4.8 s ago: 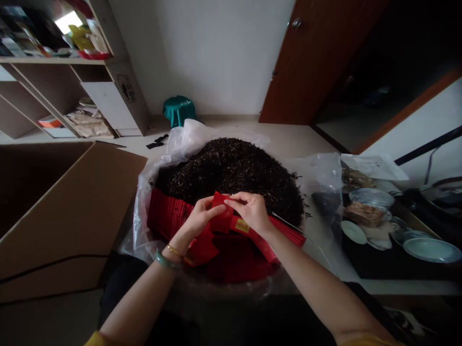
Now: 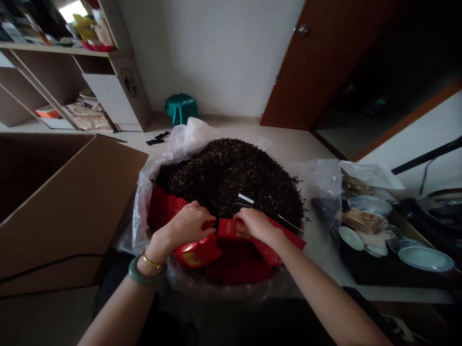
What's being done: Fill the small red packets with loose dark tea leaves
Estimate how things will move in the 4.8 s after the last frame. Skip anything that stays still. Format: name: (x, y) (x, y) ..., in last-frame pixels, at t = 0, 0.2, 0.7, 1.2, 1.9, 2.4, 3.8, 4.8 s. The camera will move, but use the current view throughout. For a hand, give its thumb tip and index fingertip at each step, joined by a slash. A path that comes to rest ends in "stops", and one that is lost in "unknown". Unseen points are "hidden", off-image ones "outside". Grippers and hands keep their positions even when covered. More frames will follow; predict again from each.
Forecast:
red packet with gold label: (208, 227) (207, 229) (202, 225) (193, 226) (180, 227) stops
red packet with gold label: (234, 230) (234, 230) (233, 231) (235, 213) (234, 225) (233, 228) (251, 196) (227, 205)
left hand: (215, 233)/(213, 225) (216, 250)/(211, 221) (212, 236)/(207, 222) (222, 208)/(224, 205) (221, 211)/(225, 206) (221, 210)/(225, 205) (243, 231)/(239, 195) (228, 214)/(230, 199)
right hand: (238, 227)/(234, 222) (239, 226)/(235, 224) (238, 225)/(235, 225) (239, 209)/(231, 198) (234, 211)/(222, 201) (232, 210)/(226, 207) (261, 202)/(253, 192) (223, 206)/(218, 205)

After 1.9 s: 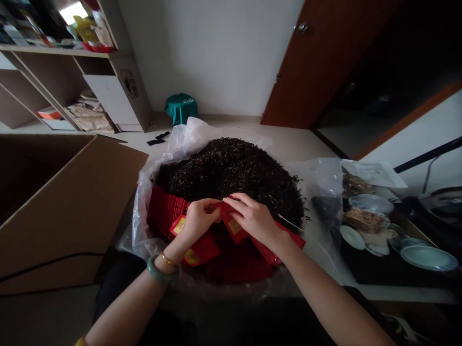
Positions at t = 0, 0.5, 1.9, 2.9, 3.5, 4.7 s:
red packet with gold label: (233, 224) (232, 227) (250, 195) (226, 204) (220, 208) (204, 190)
left hand: (220, 210)/(224, 206) (220, 210)/(225, 205) (242, 230)/(237, 195) (227, 213)/(229, 199) (227, 213)/(227, 200) (208, 197)/(204, 184)
right hand: (233, 211)/(221, 200) (231, 209)/(226, 206) (260, 202)/(252, 191) (222, 205)/(217, 204) (221, 210)/(212, 208) (208, 188)/(208, 168)

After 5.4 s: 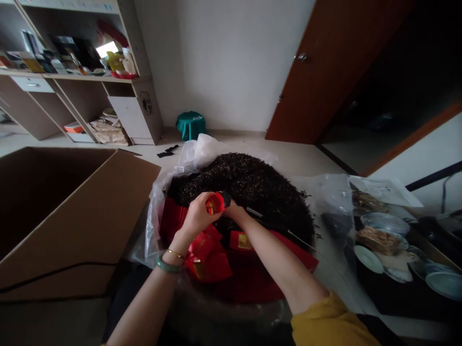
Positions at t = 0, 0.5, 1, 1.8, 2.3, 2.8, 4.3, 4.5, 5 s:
red packet with gold label: (214, 205) (218, 206) (220, 217) (224, 219) stops
left hand: (219, 211)/(217, 198) (222, 213)/(220, 195) (220, 220)/(223, 213) (222, 212)/(225, 213) (221, 213)/(224, 216) (219, 214)/(223, 215) (219, 214)/(223, 211) (219, 218)/(224, 214) (222, 219)/(218, 223)

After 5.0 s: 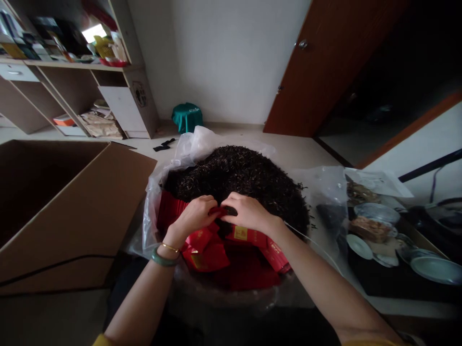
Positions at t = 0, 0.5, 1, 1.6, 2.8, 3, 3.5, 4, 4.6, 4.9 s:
black handheld heat sealer: (255, 208) (255, 208) (255, 208) (255, 208) (255, 208) (255, 208) (253, 205) (245, 207) stops
red packet with gold label: (219, 212) (226, 211) (231, 214) (237, 213) (237, 218) (232, 211) (227, 210) (233, 217) stops
left hand: (218, 211)/(215, 215) (230, 208)/(224, 204) (234, 209)/(232, 208) (247, 230)/(240, 214) (249, 230)/(240, 226) (246, 218)/(241, 212) (241, 212)/(234, 206) (248, 222)/(244, 212) stops
right hand: (222, 215)/(221, 208) (232, 210)/(232, 211) (240, 208)/(234, 194) (242, 202)/(242, 206) (238, 206)/(235, 204) (255, 202)/(253, 197) (260, 212)/(256, 201) (246, 216)/(240, 202) (245, 212)/(239, 202) (248, 214)/(242, 202)

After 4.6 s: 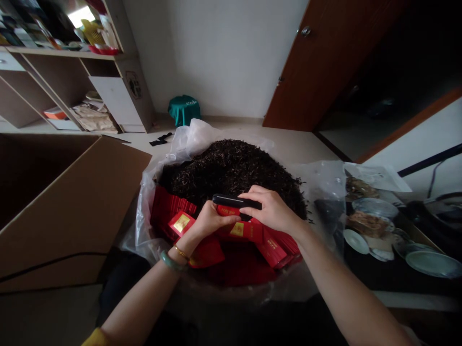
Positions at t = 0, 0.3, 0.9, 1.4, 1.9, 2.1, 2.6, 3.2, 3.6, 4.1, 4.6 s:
black handheld heat sealer: (238, 202) (240, 202) (237, 204) (249, 202) stops
red packet with gold label: (227, 212) (226, 213) (225, 215) (221, 213) (230, 222) (227, 218) (217, 214) (208, 230) hidden hidden hidden
red packet with gold label: hidden hidden hidden hidden hidden hidden hidden (237, 211) (231, 208) (230, 210) (230, 204)
left hand: (243, 219)/(238, 210) (242, 217)/(237, 209) (240, 212)/(234, 209) (228, 195)/(229, 199) (230, 201)/(223, 219) (227, 198)/(230, 210) (214, 196)/(215, 201) (230, 215)/(227, 216) (231, 205)/(224, 220) (230, 207)/(224, 221) (228, 207)/(225, 212)
right hand: (240, 208)/(234, 198) (243, 210)/(237, 197) (239, 209)/(233, 202) (255, 210)/(252, 200) (230, 204)/(232, 208) (233, 202)/(231, 207) (253, 237)/(245, 222) (244, 205)/(230, 201) (241, 199)/(232, 191) (242, 200)/(233, 189) (235, 203)/(239, 208)

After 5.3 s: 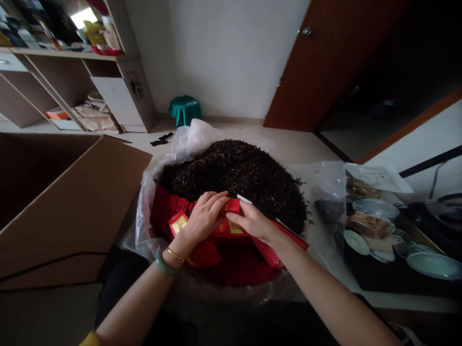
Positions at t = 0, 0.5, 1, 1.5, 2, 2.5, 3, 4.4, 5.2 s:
red packet with gold label: (229, 207) (225, 207) (222, 207) (206, 195) (212, 198) (216, 199) (214, 199) (213, 203) (212, 202)
left hand: (228, 212)/(229, 199) (230, 216)/(231, 195) (229, 217)/(227, 196) (210, 201)/(206, 187) (219, 206)/(213, 193) (222, 210)/(215, 195) (224, 209)/(214, 190) (217, 208)/(212, 191) (217, 205)/(211, 190)
right hand: (224, 213)/(221, 209) (228, 205)/(223, 210) (226, 208)/(214, 207) (228, 209)/(222, 210) (217, 217)/(216, 203) (225, 214)/(220, 206) (220, 194)/(213, 186) unknown

